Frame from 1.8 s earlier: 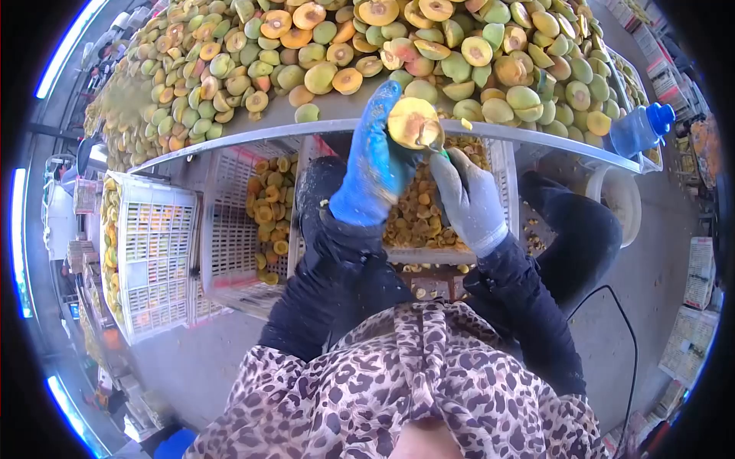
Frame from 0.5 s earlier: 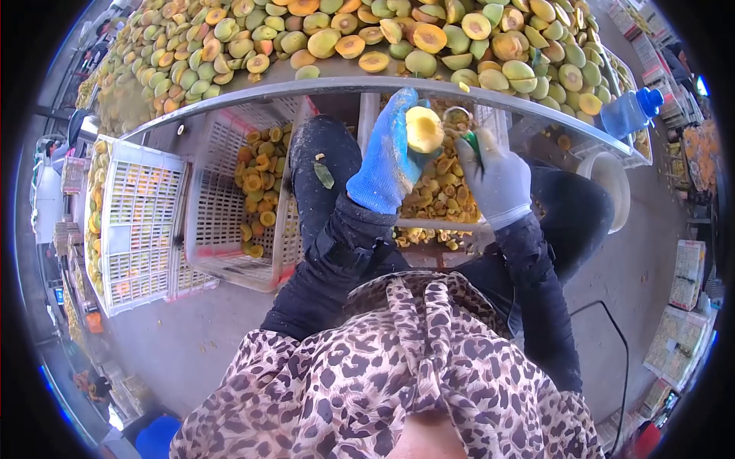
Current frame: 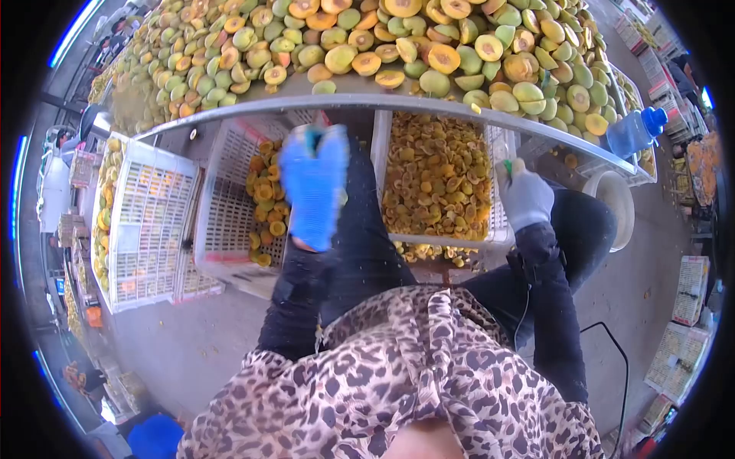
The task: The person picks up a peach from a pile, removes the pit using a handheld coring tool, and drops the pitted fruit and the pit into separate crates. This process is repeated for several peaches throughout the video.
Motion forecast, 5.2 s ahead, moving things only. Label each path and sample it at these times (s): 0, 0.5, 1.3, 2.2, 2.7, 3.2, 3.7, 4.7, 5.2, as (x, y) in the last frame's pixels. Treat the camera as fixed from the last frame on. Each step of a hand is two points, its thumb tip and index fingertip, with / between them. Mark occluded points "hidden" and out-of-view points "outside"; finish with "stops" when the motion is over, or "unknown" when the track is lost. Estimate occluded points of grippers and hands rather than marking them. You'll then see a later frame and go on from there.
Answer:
green-handled coring tool: (506, 168) (451, 193) (448, 163) (487, 170) (460, 165) (467, 178) (423, 128) (431, 184) (435, 219)
yellow peach half: (389, 78) (400, 74) (435, 137) (424, 136) (428, 168) hidden hidden hidden hidden
small pale green peach half: (324, 88) (324, 88) (324, 88) (324, 88) (324, 88) (336, 83) (354, 76) (427, 167) (430, 176)
left hand: (340, 132)/(334, 144) (398, 75)/(381, 58) (409, 100)/(432, 108) (407, 114)/(434, 111) (426, 153)/(427, 141) (312, 77)/(300, 72) (327, 69)/(351, 55) (417, 97)/(451, 150) (401, 118)/(447, 152)
right hand: (501, 164)/(514, 172) (448, 198)/(461, 198) (434, 172)/(438, 170) (474, 172)/(477, 189) (458, 172)/(475, 175) (461, 179)/(475, 182) (422, 139)/(423, 146) (433, 194)/(426, 211) (438, 200)/(429, 231)

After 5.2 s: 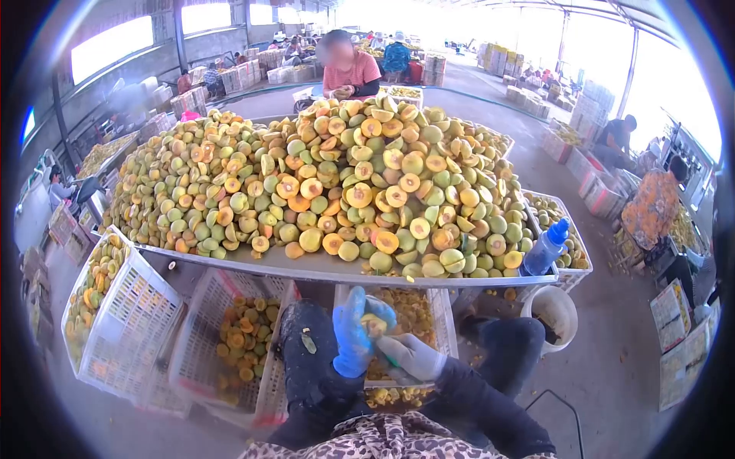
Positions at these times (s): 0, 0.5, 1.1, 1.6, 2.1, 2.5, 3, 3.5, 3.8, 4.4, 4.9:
green-handled coring tool: (380, 353) (400, 362) (421, 311) (437, 325) (398, 349) (396, 297) (386, 314) (397, 322) (399, 329) (394, 345) (393, 349)
small pale green peach half: (373, 326) (387, 331) (381, 315) hidden hidden hidden hidden hidden hidden hidden hidden
green-skinned peach half: (348, 250) (348, 250) (348, 250) (348, 250) (355, 255) (362, 260) (372, 300) (382, 309) (376, 311) (384, 334) (381, 336)
left hand: (355, 293)/(383, 312) (374, 294)/(399, 322) (386, 311)/(383, 300) (321, 305)/(317, 307) (361, 261)/(359, 243) (350, 241)/(369, 241) (347, 274)/(381, 272) (367, 283)/(392, 275) (355, 291)/(383, 289) (378, 295)/(398, 322) (379, 300)/(396, 325)
right hand: (380, 341)/(377, 362) (395, 349)/(393, 363) (413, 315)/(422, 320) (431, 329)/(441, 327) (394, 353)/(404, 353) (388, 305)/(396, 301) (378, 321)/(390, 322) (389, 331)/(391, 333) (391, 337)/(404, 337) (390, 353)/(405, 351) (386, 354)/(390, 355)

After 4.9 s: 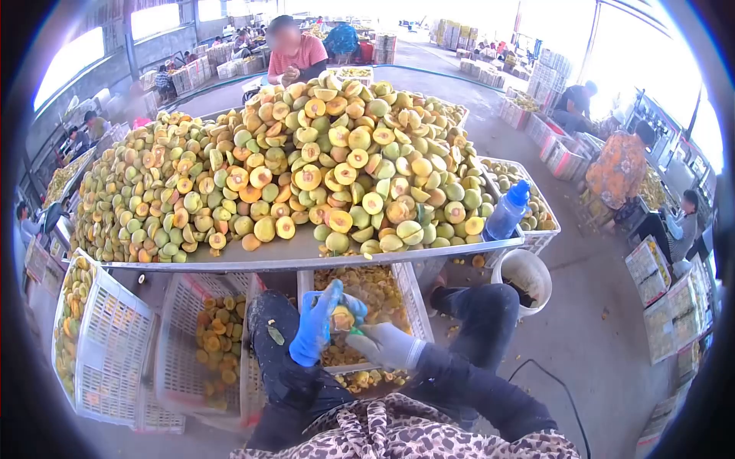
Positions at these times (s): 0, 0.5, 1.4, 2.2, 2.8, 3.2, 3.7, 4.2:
green-handled coring tool: (356, 330) (360, 329) (375, 304) (353, 305) (360, 335) (340, 307) (324, 289) (331, 321)
green-skinned peach half: (341, 319) (353, 311) (330, 284) (334, 312) hidden hidden hidden hidden
large yellow-green peach half: (265, 228) (265, 228) (265, 228) (265, 228) (266, 228) (278, 233) (308, 280) (319, 303)
left hand: (332, 281)/(355, 305) (337, 279)/(359, 299) (312, 271)/(333, 265) (329, 299)/(343, 303) (270, 238)/(258, 215) (270, 223)/(281, 222) (291, 262)/(309, 256) (300, 286)/(321, 276)
right hand: (349, 337)/(355, 337) (358, 331)/(373, 354) (378, 301)/(374, 322) (353, 309)/(366, 306) (358, 338)/(372, 337) (337, 313)/(345, 310) (318, 296)/(323, 298) (333, 317)/(347, 344)

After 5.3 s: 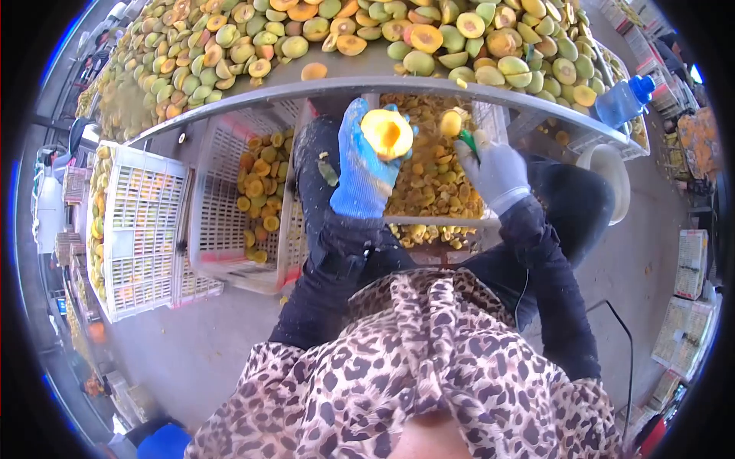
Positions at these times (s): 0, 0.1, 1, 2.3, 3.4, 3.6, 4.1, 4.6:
green-handled coring tool: (465, 137) (442, 134) (421, 173) (424, 165) (464, 154) (440, 165) (443, 131) (441, 112)
orange peach half: (314, 72) (314, 72) (319, 67) (405, 117) hidden hidden hidden hidden
yellow-orange peach half: (351, 45) (351, 45) (351, 45) (351, 45) (351, 45) (365, 33) (390, 47) (420, 91)
left hand: (352, 108)/(381, 104) (365, 109)/(386, 106) (321, 66)/(313, 58) (375, 84)/(407, 82) (311, 77)/(291, 59) (366, 35)/(349, 22) (392, 34)/(395, 27) (421, 58)/(422, 48)
right hand: (456, 140)/(476, 147) (439, 143)/(458, 144) (419, 177)/(430, 172) (418, 140)/(428, 188) (459, 160)/(472, 158) (438, 170)/(447, 166) (438, 137)/(444, 137) (432, 117)/(437, 126)

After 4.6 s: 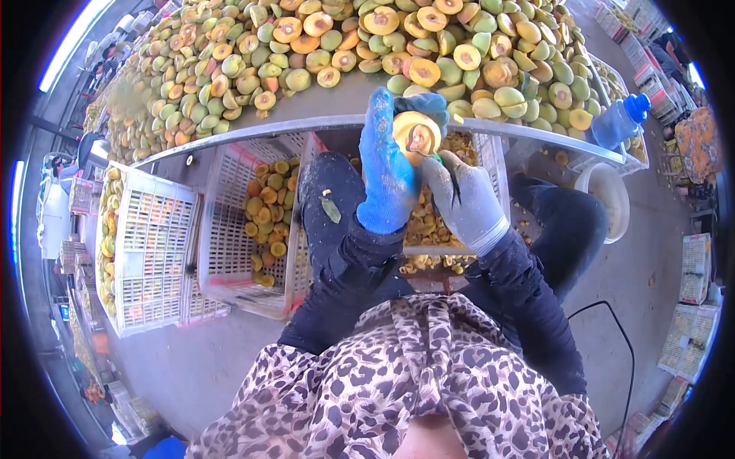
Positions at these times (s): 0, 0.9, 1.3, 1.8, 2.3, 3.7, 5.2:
green-handled coring tool: (434, 158) (445, 222) (465, 170) (465, 162) (448, 200) (438, 195) (424, 180)
yellow-orange peach half: (416, 135) (438, 179) (397, 149) (402, 182) hidden hidden hidden
large orange peach half: (423, 71) (423, 71) (423, 71) (423, 71) (424, 72) (437, 166) (376, 212)
left hand: (414, 111)/(416, 95) (444, 144)/(459, 162) (374, 126)/(394, 123) (380, 140)/(380, 153) (438, 102)/(418, 74) (415, 122)/(446, 138) (370, 204)/(360, 179)
right hand: (426, 165)/(431, 171) (444, 195)/(448, 244) (466, 171)/(463, 192) (467, 170)/(471, 169) (445, 204)/(454, 202) (434, 192)/(443, 218) (435, 185)/(438, 183)

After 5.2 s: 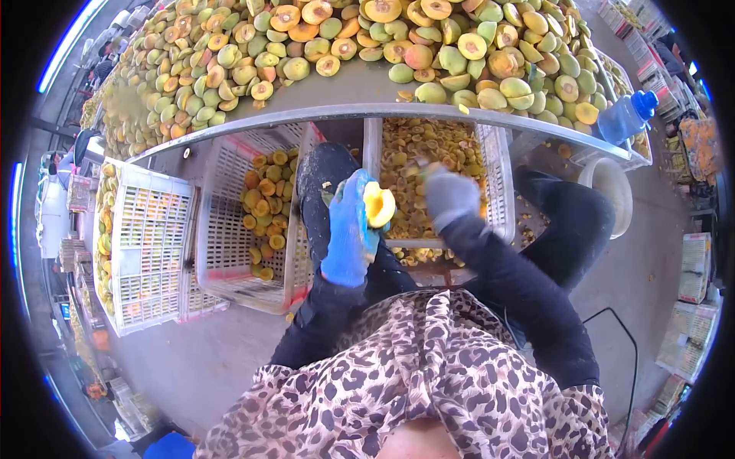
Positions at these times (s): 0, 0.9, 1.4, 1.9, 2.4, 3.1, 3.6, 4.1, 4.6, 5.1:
green-handled coring tool: (427, 172) (484, 141) (440, 163) (438, 204) (449, 153) (451, 183) (447, 171) (431, 147) (436, 177) (434, 203)
green-skinned peach half: (430, 94) (444, 52) (437, 133) (430, 168) (414, 159) hidden hidden hidden hidden hidden
small green peach half: (401, 73) (401, 73) (401, 73) (401, 73) (401, 73) (401, 73) (394, 71) (409, 123) (420, 157) (413, 153)
left hand: (372, 197)/(361, 171) (405, 52)/(432, 60) (386, 99)/(429, 107) (397, 116)/(434, 127) (390, 126)/(410, 127) (346, 76)/(345, 68) (392, 69)/(394, 65) (373, 97)/(408, 99) (401, 107)/(432, 145) (362, 117)/(427, 129)
right hand: (439, 177)/(442, 176) (477, 149)/(481, 151) (430, 170)/(436, 173) (435, 181)/(439, 229) (446, 161)/(463, 158) (446, 186)/(459, 186) (440, 177)/(451, 175) (417, 155)/(432, 155) (425, 185)/(436, 188) (424, 183)/(420, 213)

